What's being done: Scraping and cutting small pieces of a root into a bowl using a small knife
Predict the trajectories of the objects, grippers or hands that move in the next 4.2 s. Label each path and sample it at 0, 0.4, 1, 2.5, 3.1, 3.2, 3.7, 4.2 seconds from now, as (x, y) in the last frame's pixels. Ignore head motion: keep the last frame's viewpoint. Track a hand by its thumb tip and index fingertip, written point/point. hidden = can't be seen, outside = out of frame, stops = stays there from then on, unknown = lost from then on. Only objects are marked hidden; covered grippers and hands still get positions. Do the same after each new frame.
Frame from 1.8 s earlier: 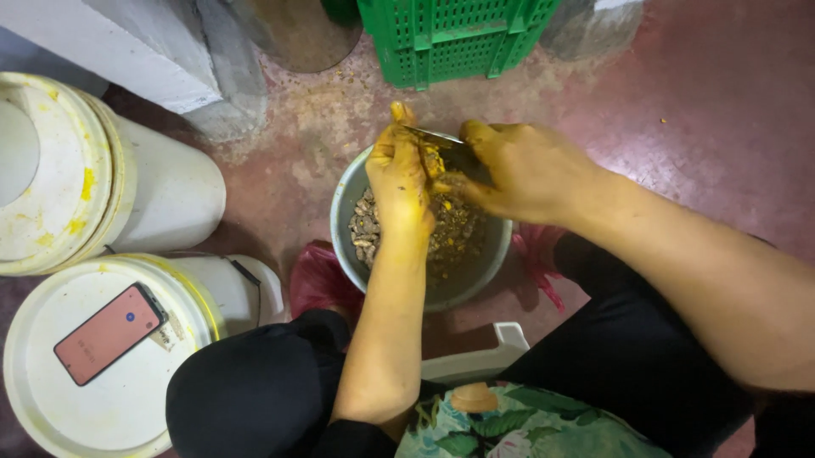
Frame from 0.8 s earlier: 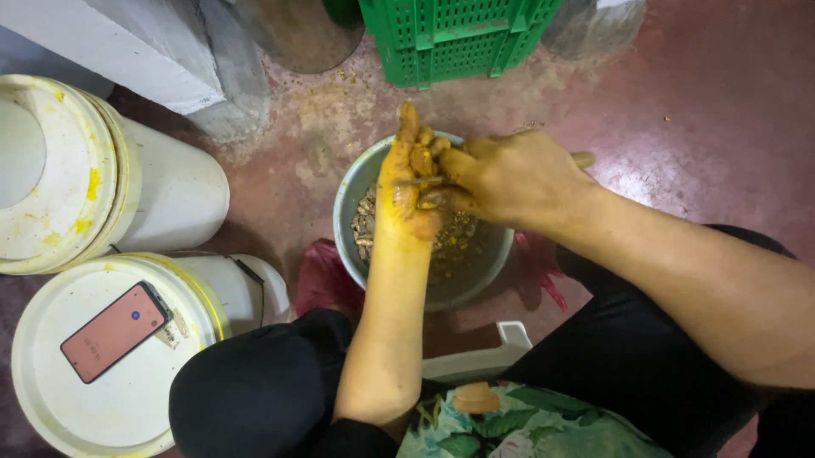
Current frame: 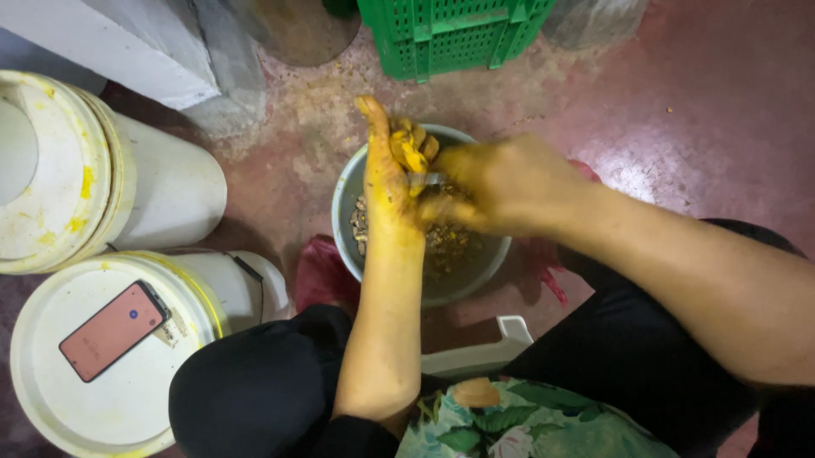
small knife: (433, 179) (415, 176) (416, 159) (422, 155) (413, 153) (417, 149) (415, 130) (435, 163)
peeled yellow turmeric root: (411, 153) (409, 150) hidden (420, 182) (418, 182) (421, 181) (424, 176) (409, 160)
left hand: (361, 94)/(402, 131) (349, 118)/(392, 144) (358, 137)/(389, 158) (377, 116)/(413, 125) (392, 119)/(413, 122) (398, 120)/(417, 122) (411, 127)/(420, 126) (380, 105)/(405, 130)
right hand: (431, 210)/(443, 177) (425, 195)/(428, 102) (432, 183)/(409, 126) (440, 175)/(414, 122) (443, 174)/(415, 122) (439, 171)/(410, 117) (446, 159)/(420, 102) (464, 184)/(445, 155)

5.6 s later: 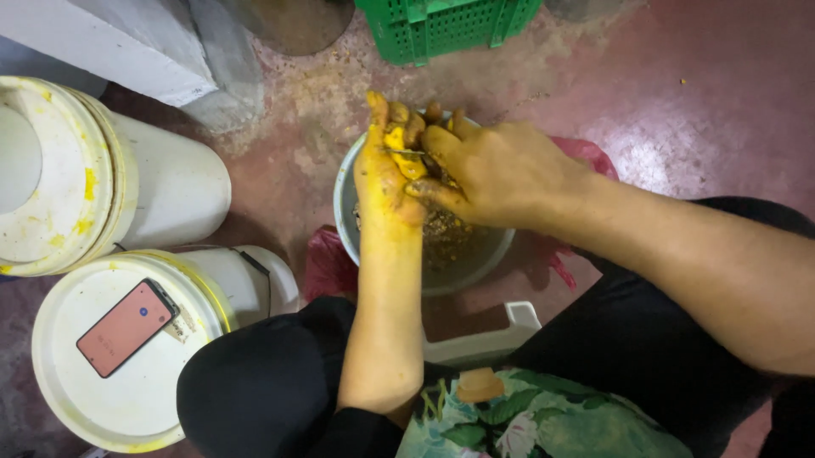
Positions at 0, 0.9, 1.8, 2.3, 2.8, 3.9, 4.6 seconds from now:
small knife: (420, 154) (428, 158) (423, 210) (493, 194) (493, 209) (493, 162) (471, 146)
peeled yellow turmeric root: (404, 153) (405, 151) (390, 156) (415, 170) (275, 20) hidden hidden
left hand: (370, 94)/(394, 125) (405, 104)/(431, 76) (376, 114)/(400, 67) (400, 146)/(406, 148) outside/(264, 12) (417, 194)/(411, 166) (400, 128)/(425, 118)
right hand: (415, 186)/(428, 142) (427, 191)/(437, 137) (423, 232)/(439, 197) (496, 226)/(513, 206) (494, 230)/(517, 213) (516, 188)/(508, 195) (478, 158)/(459, 155)

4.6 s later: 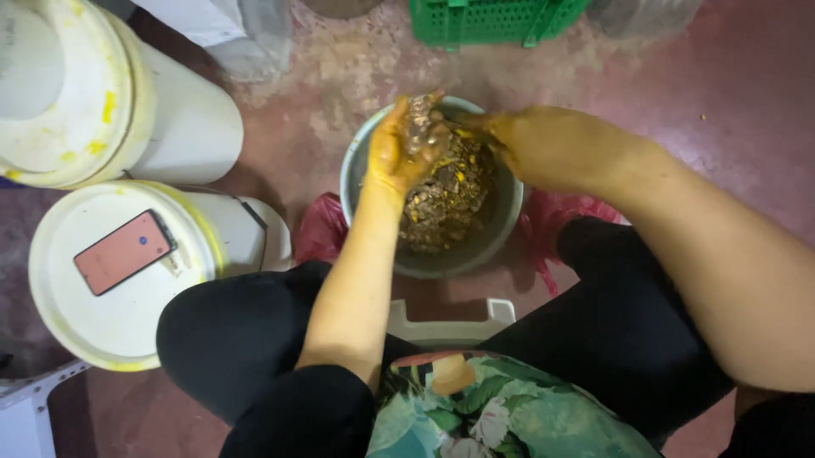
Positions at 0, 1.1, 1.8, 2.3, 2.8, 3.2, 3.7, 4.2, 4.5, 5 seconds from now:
small knife: (476, 130) (432, 123) (426, 166) (426, 133) (424, 121) (490, 163) (516, 200) (510, 193) (482, 149) (432, 140)
knobbly brown turmeric root: (423, 122) (415, 123) (414, 127) (413, 128) (408, 125) (401, 140) (393, 157) (385, 173) (400, 160) (411, 151)
left hand: (411, 101)/(438, 96) (318, 98)/(419, 68) (326, 106)/(422, 84) (334, 100)/(428, 82) (328, 95)/(426, 74) (467, 123)/(476, 105) (515, 206)/(474, 123) (390, 120)/(404, 127) (402, 124)/(429, 117) (362, 99)/(434, 108)
right hand: (480, 142)/(463, 137) (470, 165)/(415, 110) (461, 192)/(425, 153) (469, 186)/(434, 147) (472, 175)/(438, 130) (494, 182)/(485, 159) (509, 130)/(508, 210) (496, 187)/(488, 185) (472, 155)/(483, 158) (447, 174)/(446, 134)

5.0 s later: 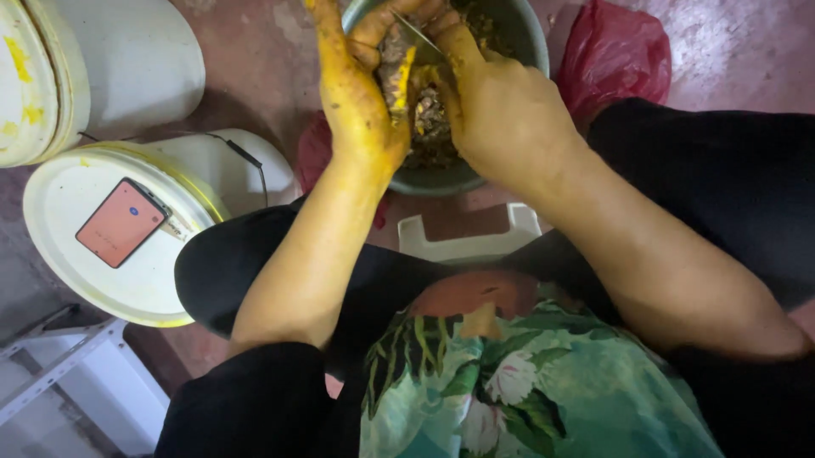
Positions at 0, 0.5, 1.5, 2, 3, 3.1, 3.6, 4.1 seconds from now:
small knife: (427, 41) (429, 59) (401, 62) (393, 54) (434, 25) (434, 30) (421, 45) (418, 61)
knobbly brown turmeric root: (397, 70) (401, 73) (397, 56) (388, 53) (380, 68) (382, 68) (400, 74) (403, 83)
left hand: (315, 0)/outside (395, 3)/(423, 9) outside (347, 3)/(372, 18) (330, 19)/(344, 60) (334, 14)/(348, 56) (357, 21)/(377, 45) (361, 31)/(381, 52)
right hand: (450, 89)/(446, 26) (443, 85)/(458, 74) (429, 89)/(453, 80) (418, 75)/(441, 71) (446, 48)/(454, 52) (446, 51)/(444, 36) (430, 80)/(444, 30) (431, 89)/(452, 106)

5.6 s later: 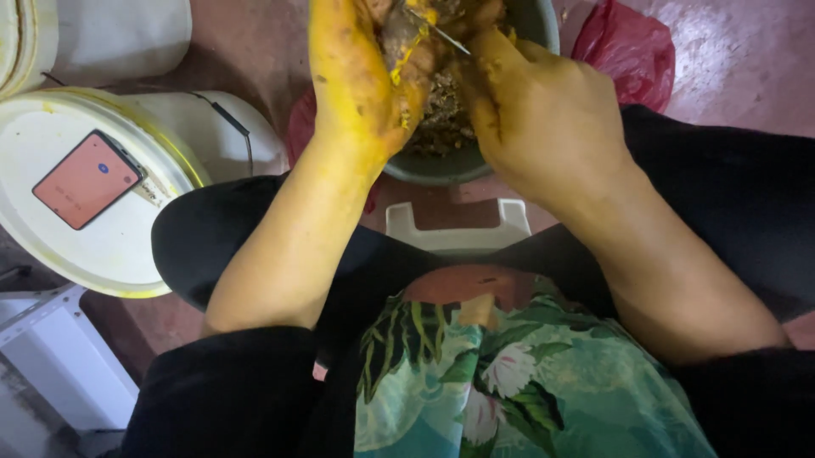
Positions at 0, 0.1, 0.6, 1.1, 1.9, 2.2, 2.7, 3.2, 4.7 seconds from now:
small knife: (451, 39) (459, 41) (432, 31) (431, 33) (462, 21) (437, 56) (443, 31) (442, 23) (451, 54)
knobbly brown turmeric root: hidden (406, 30) (426, 38) (428, 34) (410, 31) (416, 36) (433, 36) (433, 34) (441, 54)
right hand: (468, 77)/(486, 23) (467, 68)/(484, 58) (450, 66)/(462, 64) (453, 62)/(470, 52) (482, 24)/(499, 62) (473, 33)/(479, 34) (487, 7)/(498, 15) (481, 4)/(494, 35) (451, 76)/(457, 93)

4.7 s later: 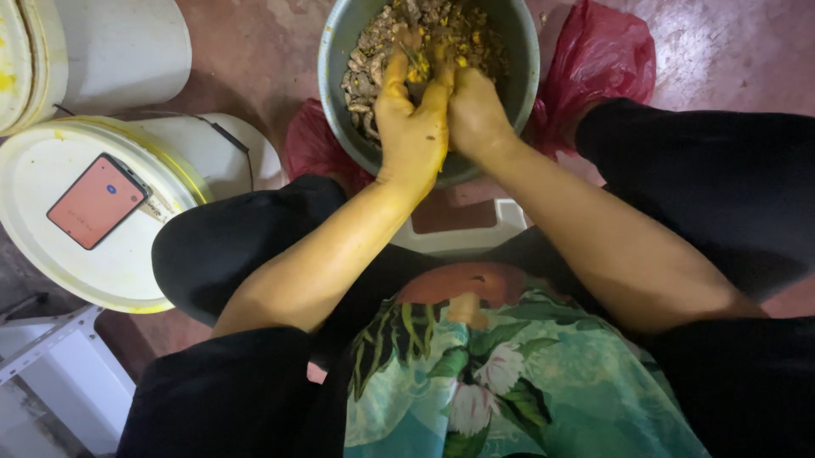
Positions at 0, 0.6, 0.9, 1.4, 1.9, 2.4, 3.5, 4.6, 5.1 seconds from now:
small knife: (433, 66) (432, 21) (437, 20) (432, 38) (436, 32) (436, 39) (468, 100) (405, 13) outside
knobbly brown turmeric root: (418, 66) (386, 18) (400, 34) (403, 45) (405, 45) (411, 47) (379, 24) (327, 19) (340, 18)
left hand: (446, 65)/(426, 36) (399, 61)/outside (411, 82)/outside (421, 89)/outside (425, 85)/outside (422, 85)/outside (425, 30)/outside outside outside
right hand: (434, 87)/(442, 103) outside/(407, 42) outside/(467, 65) (456, 1)/(468, 65) (457, 12)/(470, 61) (463, 20)/(479, 65) outside/(424, 79) (406, 70)/(401, 58) (432, 27)/(464, 14)

